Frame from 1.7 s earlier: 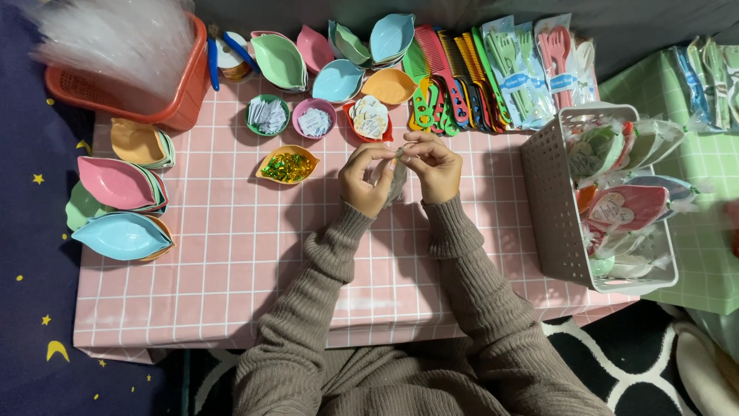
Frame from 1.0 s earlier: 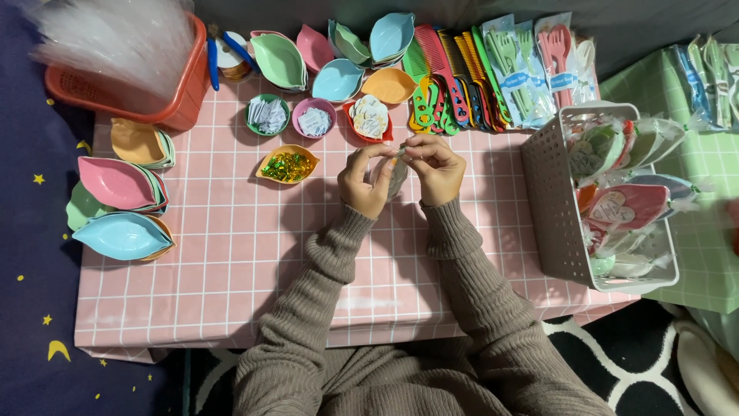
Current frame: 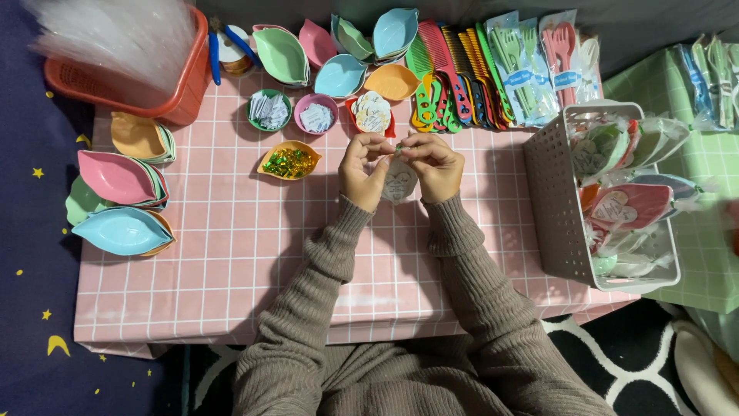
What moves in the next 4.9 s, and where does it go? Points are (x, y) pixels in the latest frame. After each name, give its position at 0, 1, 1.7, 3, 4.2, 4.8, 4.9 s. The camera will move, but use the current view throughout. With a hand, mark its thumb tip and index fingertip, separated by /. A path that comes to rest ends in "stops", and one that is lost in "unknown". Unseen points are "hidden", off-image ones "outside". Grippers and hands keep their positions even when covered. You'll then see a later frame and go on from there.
gray leaf-shaped dish in clear bag: (398, 180) (396, 176) (397, 188) (390, 195) (406, 193) (405, 185) (406, 186)
left hand: (392, 158)/(384, 141) (392, 155)/(390, 140) (404, 158)/(399, 150) (393, 151)/(389, 140) (401, 164)/(400, 150) stops

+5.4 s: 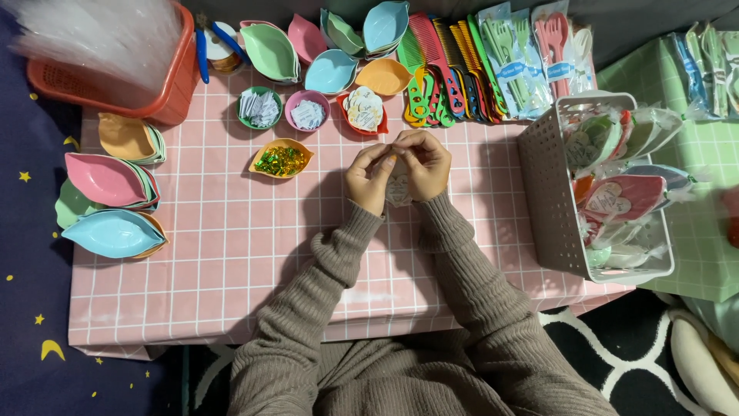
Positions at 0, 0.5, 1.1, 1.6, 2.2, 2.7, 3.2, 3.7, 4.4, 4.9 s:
gray leaf-shaped dish in clear bag: (398, 185) (400, 186) (401, 188) (406, 200) (403, 196) stops
left hand: (394, 155)/(389, 147) (398, 157)/(392, 144) (404, 158)/(399, 151) (405, 164)/(398, 167) (396, 170)/(392, 168) (400, 165)/(396, 168) stops
right hand: (395, 141)/(397, 144) (398, 137)/(401, 134) (403, 142)/(406, 120) (403, 142)/(408, 122) (390, 153)/(394, 132) (394, 150)/(404, 121) (397, 141)/(411, 110) (400, 143)/(408, 119) (398, 146)/(400, 153) (400, 143)/(403, 149)

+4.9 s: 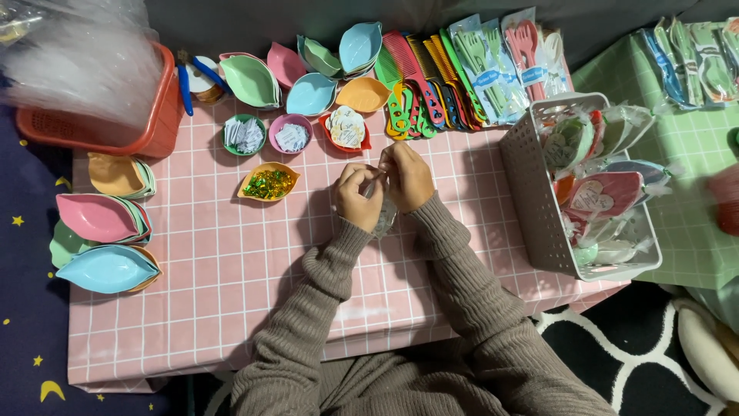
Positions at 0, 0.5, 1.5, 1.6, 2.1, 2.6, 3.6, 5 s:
gray leaf-shaped dish in clear bag: (385, 213) (382, 212) (382, 210) (382, 210) (381, 209) (379, 208) (382, 196) (376, 209)
left hand: (379, 179)/(376, 183) (375, 180)/(376, 180) (382, 176)/(373, 159) (382, 177)/(373, 161) (381, 176)/(371, 161) (381, 173)/(373, 159) (368, 166)/(365, 160) (361, 164)/(357, 165)
right hand: (382, 159)/(385, 165) (387, 157)/(380, 146) (378, 166)/(375, 157) (377, 166)/(374, 158) (377, 163)/(378, 158) (378, 163)/(378, 158) (368, 174)/(369, 162) (363, 182)/(364, 175)

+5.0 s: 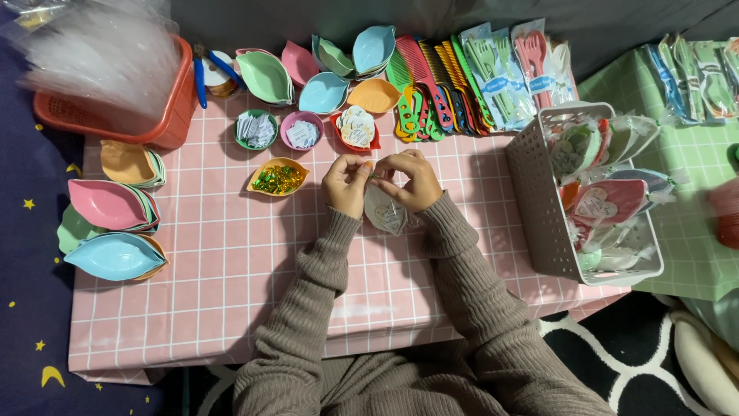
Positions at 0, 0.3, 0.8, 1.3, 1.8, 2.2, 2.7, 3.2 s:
gray leaf-shaped dish in clear bag: (385, 207) (384, 201) (379, 198) (381, 199) (382, 200) (387, 197) (412, 185) (644, 201)
left hand: (371, 162)/(366, 163) (365, 156)/(364, 149) (374, 164)/(372, 155) (383, 165)/(378, 160) (380, 164)/(376, 162) (384, 165)/(381, 167) (382, 170)/(381, 172) (383, 175)/(385, 177)
right hand: (372, 180)/(374, 173) (375, 171)/(380, 165) (380, 164)/(380, 162) (381, 163)/(382, 163) (378, 169)/(379, 166) (384, 162)/(385, 160) (434, 155)/(435, 154) (715, 219)/(721, 219)

